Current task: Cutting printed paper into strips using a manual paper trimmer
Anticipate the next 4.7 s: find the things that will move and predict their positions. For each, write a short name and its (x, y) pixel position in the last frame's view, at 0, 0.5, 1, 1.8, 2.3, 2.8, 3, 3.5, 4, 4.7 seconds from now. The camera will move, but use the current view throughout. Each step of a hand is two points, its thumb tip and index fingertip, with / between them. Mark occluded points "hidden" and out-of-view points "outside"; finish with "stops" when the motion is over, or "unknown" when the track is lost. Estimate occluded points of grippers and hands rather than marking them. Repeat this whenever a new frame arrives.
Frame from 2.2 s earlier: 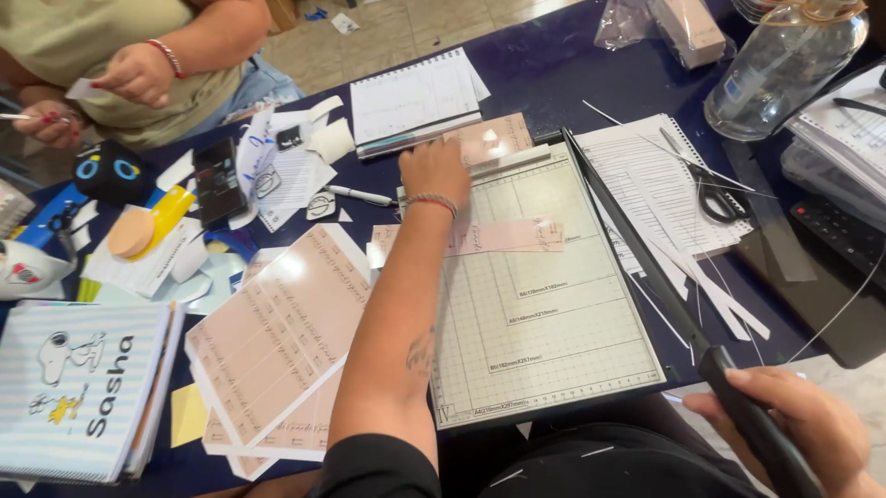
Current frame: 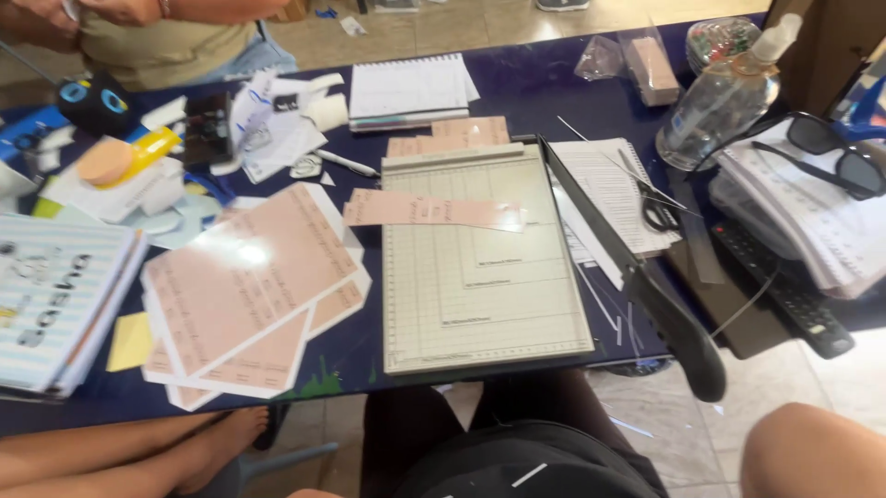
black paper trimmer blade arm: (637, 277) (637, 277) (637, 277) (637, 272) (595, 301) (602, 297) (609, 287) (618, 283) (621, 290) (602, 304)
pink printed paper strip: (440, 212) (440, 212) (457, 202) (547, 271) (557, 241) (552, 238) (552, 243) (560, 245) stops
left hand: (204, 439)/(295, 375) (124, 489)/(251, 414) (432, 218)/(419, 190) (523, 278)/(526, 264) (561, 288)/(555, 257) (564, 265)/(562, 211) (586, 250)/(563, 197) (575, 237)/(580, 239) (529, 335)/(567, 329) (573, 300)/(564, 258)

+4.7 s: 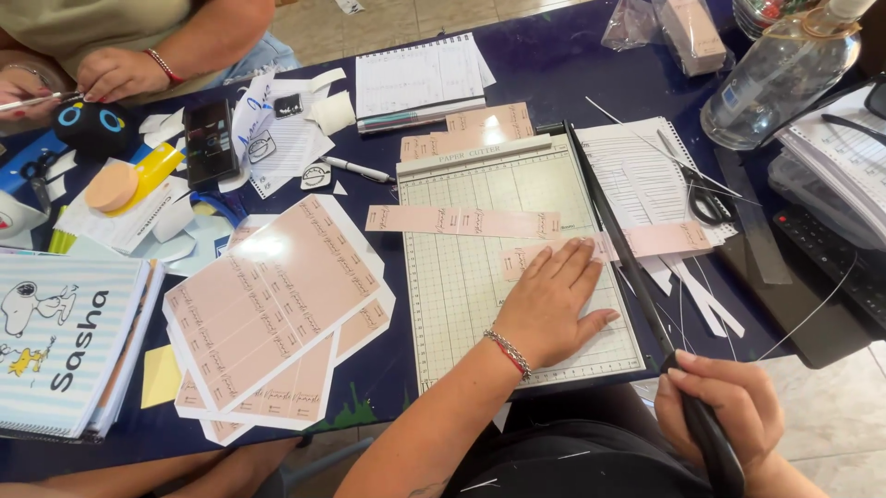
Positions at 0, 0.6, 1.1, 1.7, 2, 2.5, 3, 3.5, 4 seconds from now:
pink printed paper strip: (604, 248) (605, 248) (602, 248) (602, 250) (557, 255) (556, 255) (555, 255) (557, 268) (600, 331)
left hand: (616, 312)/(601, 262) (618, 312)/(601, 259) (618, 313)/(601, 259) (620, 313)/(601, 257) (621, 314)/(602, 254) (620, 314)/(601, 254) (621, 314)/(602, 255) (617, 328)/(607, 276) (615, 399)/(601, 357)
right hand: (668, 372)/(682, 384) (662, 378)/(674, 389) (661, 381)/(673, 390) (660, 385)/(676, 392) (656, 388)/(672, 389) (661, 381)/(677, 390) (663, 380)/(677, 393) (656, 381)/(674, 386) (664, 374)/(680, 384)

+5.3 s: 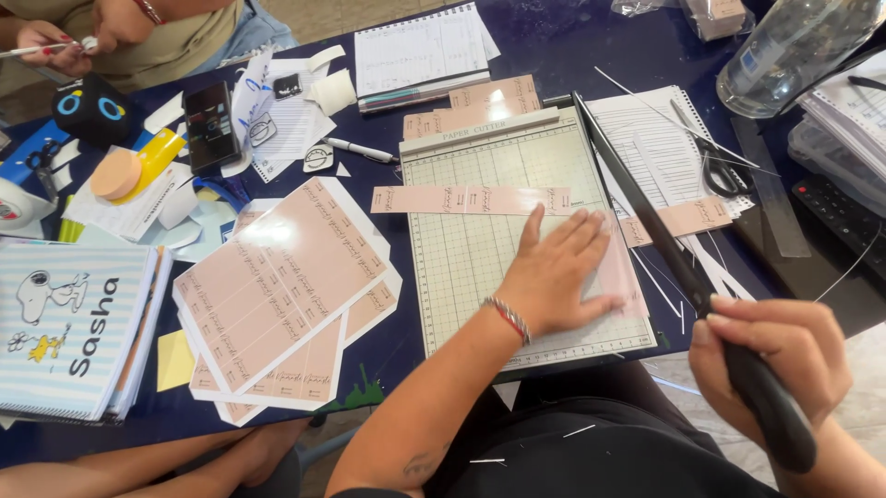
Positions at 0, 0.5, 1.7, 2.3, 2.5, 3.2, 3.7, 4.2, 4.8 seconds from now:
black paper trimmer blade arm: (687, 281) (656, 282) (655, 283) (653, 281) (655, 280) (650, 286) (646, 294) stops
pink printed paper strip: (613, 270) (617, 255) (619, 254) (619, 253) (620, 252) (619, 251) (619, 263) (598, 308) (603, 296)
short pink printed card: (681, 220) (681, 220) (681, 220) (681, 220) (681, 220) (681, 220) (673, 225) (756, 224) (613, 274)
left hand: (627, 298)/(612, 229) (621, 284)/(607, 214) (622, 283)/(605, 215) (630, 287)/(611, 217) (630, 288)/(611, 217) (632, 287)/(614, 214) (637, 340)/(622, 265) (597, 350)/(595, 345) (581, 340)/(584, 318)
right hand: (702, 315)/(724, 332) (677, 354)/(696, 365) (673, 358)/(692, 369) (672, 358)/(694, 370) (673, 358)/(694, 369) (653, 365)/(677, 363) (705, 247)/(686, 207) (771, 206)/(745, 217) (614, 282)/(606, 257)

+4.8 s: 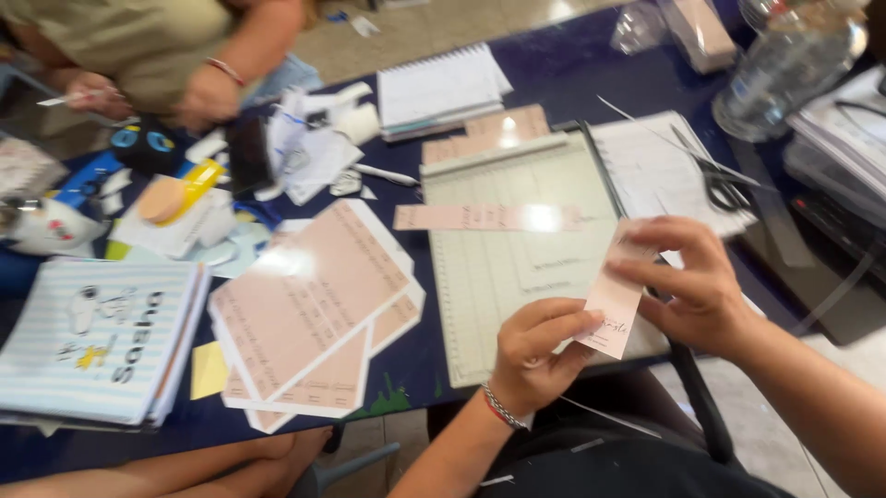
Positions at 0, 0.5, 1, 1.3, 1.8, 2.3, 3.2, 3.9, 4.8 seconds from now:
black paper trimmer blade arm: (656, 311) (656, 311) (656, 311) (656, 316) (778, 218) (835, 162) (725, 268) (715, 255) (724, 257)
pink printed paper strip: (613, 297) (487, 119) (486, 130) stops
pink printed paper strip: (487, 217) (485, 214) (514, 227) (515, 227) (549, 253) (588, 249) (599, 211) stops
short pink printed card: (622, 277) (489, 119) (489, 128) stops
left hand: (595, 338)/(597, 317) (476, 238)/(457, 207) (521, 261)/(504, 229) (521, 262)/(506, 227) (600, 227)/(564, 190) (679, 207)/(698, 184) (622, 238)/(605, 207) (653, 333)/(627, 334) (641, 286)/(612, 291)
right hand: (623, 287)/(615, 264) (520, 124)/(507, 119) (643, 214)/(628, 204) (675, 418)/(673, 366) (778, 224)/(819, 135) (788, 240)/(843, 159) (741, 297)/(782, 265) (756, 301)/(793, 267) (753, 306)/(789, 274)

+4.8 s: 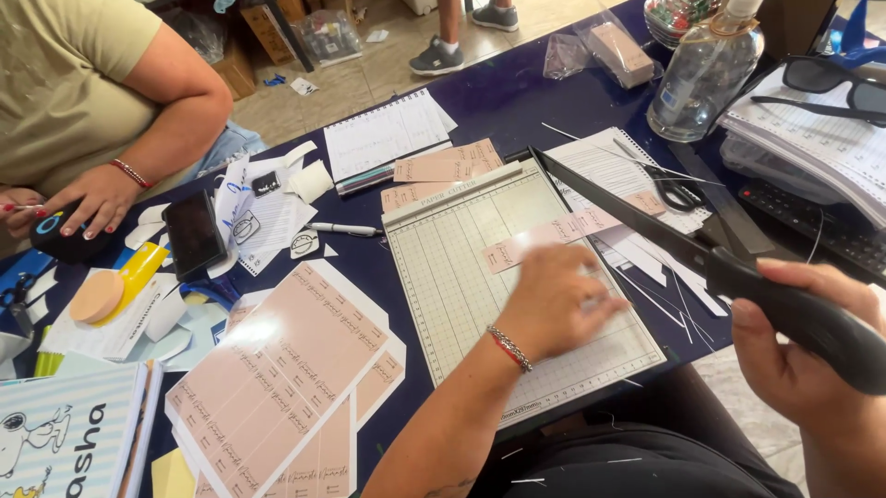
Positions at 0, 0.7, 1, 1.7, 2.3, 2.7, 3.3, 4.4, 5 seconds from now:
black paper trimmer blade arm: (713, 266) (674, 315) (668, 316) (662, 313) (661, 313) (650, 319) (657, 310) (644, 317) (644, 317)
pink printed paper strip: (574, 228) (581, 223) (581, 222) (581, 220) (582, 222) (538, 242) (537, 240) (551, 370) (453, 164)
short pink printed card: hidden hidden hidden hidden hidden (631, 211) (631, 211) (606, 228) (602, 215)
left hand: (628, 303)/(600, 312) (607, 281)/(571, 235) (606, 281)/(569, 232) (607, 283)/(571, 232) (607, 282)/(577, 231) (611, 282)/(576, 232) (607, 279)/(577, 230) (609, 385)/(603, 392) (485, 164)/(478, 141)
right hand: (743, 305)/(768, 267) (703, 373)/(732, 358) (700, 378)/(729, 365) (697, 376)/(729, 367) (699, 379)/(730, 368) (689, 389)/(707, 388) (698, 381)/(729, 367) (620, 244)/(597, 233) (620, 226)/(607, 221)

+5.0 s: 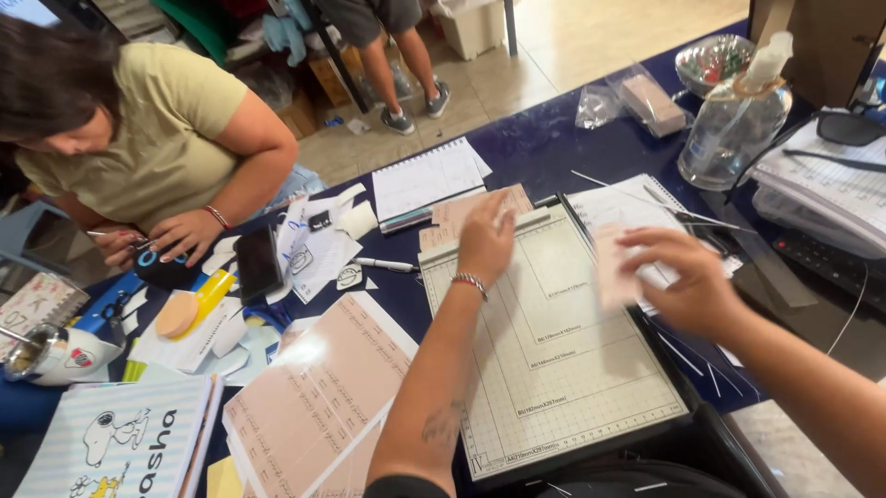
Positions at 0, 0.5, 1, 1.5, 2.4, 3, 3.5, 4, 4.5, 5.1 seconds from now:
black paper trimmer blade arm: (664, 364) (664, 364) (672, 351) (680, 345) (682, 352) (671, 352) (672, 352) (668, 351) (680, 352) (672, 349)
short pink printed card: (616, 266) (593, 303) (599, 306) (600, 307) (604, 300) stops
left hand: (512, 211)/(507, 189) (605, 344)/(592, 290) (616, 335)/(595, 279) (627, 318)/(617, 278) (624, 334)/(595, 284) (623, 332)/(597, 282) (625, 332)/(600, 278) (627, 327)/(604, 282) (626, 330)/(606, 288) (627, 326)/(602, 276)
right hand: (638, 275)/(624, 270) (724, 415)/(691, 371) (725, 436)/(744, 409) (724, 416)/(751, 390) (730, 428)/(762, 412) (725, 434)/(753, 424) (725, 436)/(753, 426) (723, 440)/(755, 431) (727, 421)/(761, 411) (724, 429)/(750, 417)

